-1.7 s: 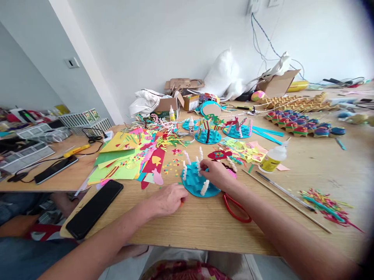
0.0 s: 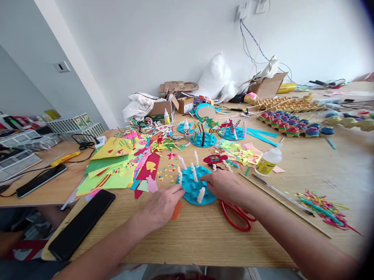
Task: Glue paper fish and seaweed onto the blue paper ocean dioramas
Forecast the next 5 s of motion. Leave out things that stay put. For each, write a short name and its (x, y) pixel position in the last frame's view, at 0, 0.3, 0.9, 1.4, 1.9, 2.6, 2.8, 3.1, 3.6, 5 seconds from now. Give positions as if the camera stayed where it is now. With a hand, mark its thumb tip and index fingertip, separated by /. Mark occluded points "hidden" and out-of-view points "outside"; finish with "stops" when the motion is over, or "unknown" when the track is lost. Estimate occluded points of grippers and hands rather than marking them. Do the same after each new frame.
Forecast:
red-handled scissors: (233, 213) (233, 213) (233, 213) (233, 213) (233, 213) (233, 213) (233, 213) (233, 213) (233, 213) (280, 237)
left hand: (176, 198)/(188, 194) (171, 196)/(182, 196) (180, 202)/(188, 204) (183, 205)/(190, 205) (182, 205)/(190, 203) (181, 206)/(190, 204) (180, 206)/(190, 204) (181, 207)/(187, 207) (181, 206)/(187, 206) (182, 210)/(189, 208)
right hand: (209, 182)/(203, 185) (202, 176)/(199, 174) (198, 178)/(198, 179) (199, 177)/(198, 179) (201, 179)/(199, 179) (201, 179)/(200, 180) (200, 179)/(200, 180) (200, 180)/(200, 181) (199, 179)/(200, 177) (285, 243)/(286, 250)

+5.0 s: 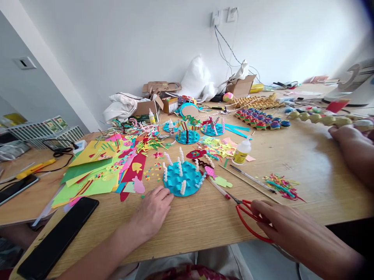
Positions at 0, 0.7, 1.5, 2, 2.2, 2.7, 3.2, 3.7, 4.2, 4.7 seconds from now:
red-handled scissors: (247, 212) (265, 204) stops
pink dotted paper fish: (210, 171) (210, 171) (207, 168) (199, 167) (196, 169) stops
left hand: (169, 204)/(175, 202) (197, 210)/(205, 198) (196, 203)/(204, 193) (193, 211)/(202, 208) (185, 183)/(187, 185) (195, 169)/(195, 170) (196, 169)/(195, 171) (196, 169)/(197, 168) (194, 169)/(195, 170) (195, 173)/(197, 170)
right hand: (254, 217)/(255, 223) (215, 187)/(209, 183) (206, 187)/(200, 179) (203, 190)/(194, 182) (201, 190)/(192, 183) (202, 192)/(191, 182) (242, 169)/(241, 163) (211, 176)/(210, 170) (198, 169)/(201, 168) (199, 171)/(199, 172)

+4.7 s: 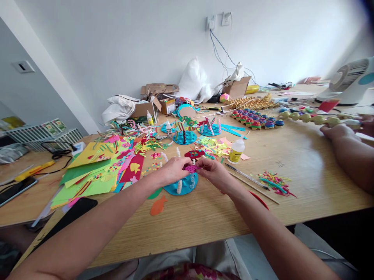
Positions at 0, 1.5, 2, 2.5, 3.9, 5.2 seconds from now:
left hand: (191, 171)/(193, 169) (188, 169)/(192, 170) (191, 171)/(190, 169) (190, 168)/(191, 165) (191, 167)/(197, 161) (191, 167)/(191, 169)
right hand: (195, 170)/(195, 171) (200, 174)/(193, 174) (196, 169)/(193, 172) (193, 169)/(194, 164) (192, 170)/(195, 161) (238, 160)/(245, 156)

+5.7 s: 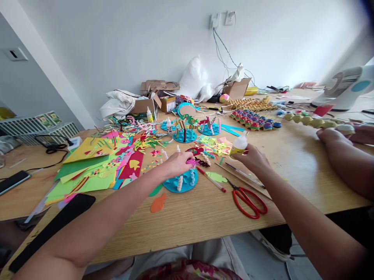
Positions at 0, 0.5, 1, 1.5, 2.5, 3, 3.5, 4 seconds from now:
large glue bottle with yellow label: (239, 145) (232, 190) (236, 193) (222, 190) (211, 191) (214, 189) stops
pink dotted paper fish: (191, 162) (192, 161) (188, 161) (190, 162) hidden hidden (190, 169) (190, 169)
left hand: (194, 163)/(192, 165) (193, 162)/(193, 162) (188, 162)/(189, 160) (191, 162)/(190, 160) (192, 160)/(195, 158) (189, 159)/(193, 156) (191, 210)/(198, 212) (193, 203)/(197, 201)
right hand: (232, 154)/(238, 151) (234, 200)/(233, 190) (235, 196)/(240, 186) (222, 192)/(227, 182) (212, 192)/(218, 183) (214, 187)/(221, 186) (212, 187)/(221, 185) (211, 187)/(220, 183)

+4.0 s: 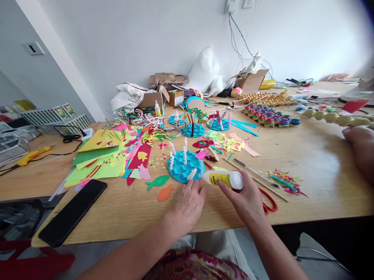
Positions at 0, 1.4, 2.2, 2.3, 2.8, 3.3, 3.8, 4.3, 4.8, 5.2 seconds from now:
large glue bottle with yellow label: (223, 179) (216, 183) (227, 184) (227, 183) (216, 178) (232, 182) (276, 160) (262, 160) (254, 163) (254, 163)
left hand: (199, 195)/(203, 194) (200, 196)/(203, 194) (201, 196)/(204, 192) (201, 196)/(204, 192) (201, 196)/(204, 193) (199, 196)/(204, 193) (196, 196)/(204, 193) (192, 204)/(201, 202) (170, 185)/(176, 186) (161, 189)/(165, 188)
right hand: (218, 181)/(229, 177) (215, 186)/(224, 178) (225, 185)/(238, 180) (223, 185)/(236, 179) (214, 181)/(225, 177) (229, 183)/(241, 179) (273, 163)/(284, 162) (263, 162)/(269, 162) (242, 168)/(241, 167) (200, 191)/(196, 197)

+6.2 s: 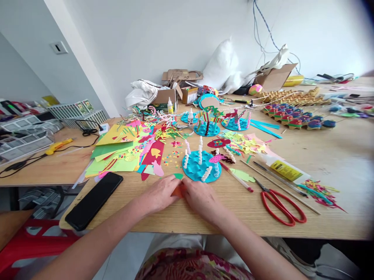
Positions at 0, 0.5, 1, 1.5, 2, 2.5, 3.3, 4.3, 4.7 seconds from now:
pink dotted paper fish: (216, 159) (216, 159) (216, 159) (222, 159) (226, 161) (223, 160) (220, 158) stops
orange paper fish: (179, 191) (179, 193) (179, 193) (179, 193) (179, 193) (179, 193) (179, 193) (176, 193) (175, 197)
left hand: (176, 195)/(179, 190) (180, 185)/(182, 183) (206, 197)/(210, 200) (209, 191)/(217, 192) (212, 189)/(219, 187) (212, 190)/(219, 188) (178, 190)/(180, 187) (176, 196)/(176, 194) (171, 198)/(175, 191)
right hand: (188, 189)/(185, 188) (202, 189)/(202, 194) (218, 174)/(217, 173) (220, 173)/(219, 174) (220, 174)/(219, 174) (221, 174)/(219, 173) (219, 195)/(218, 196) (186, 192)/(184, 192) (186, 193)/(182, 192)

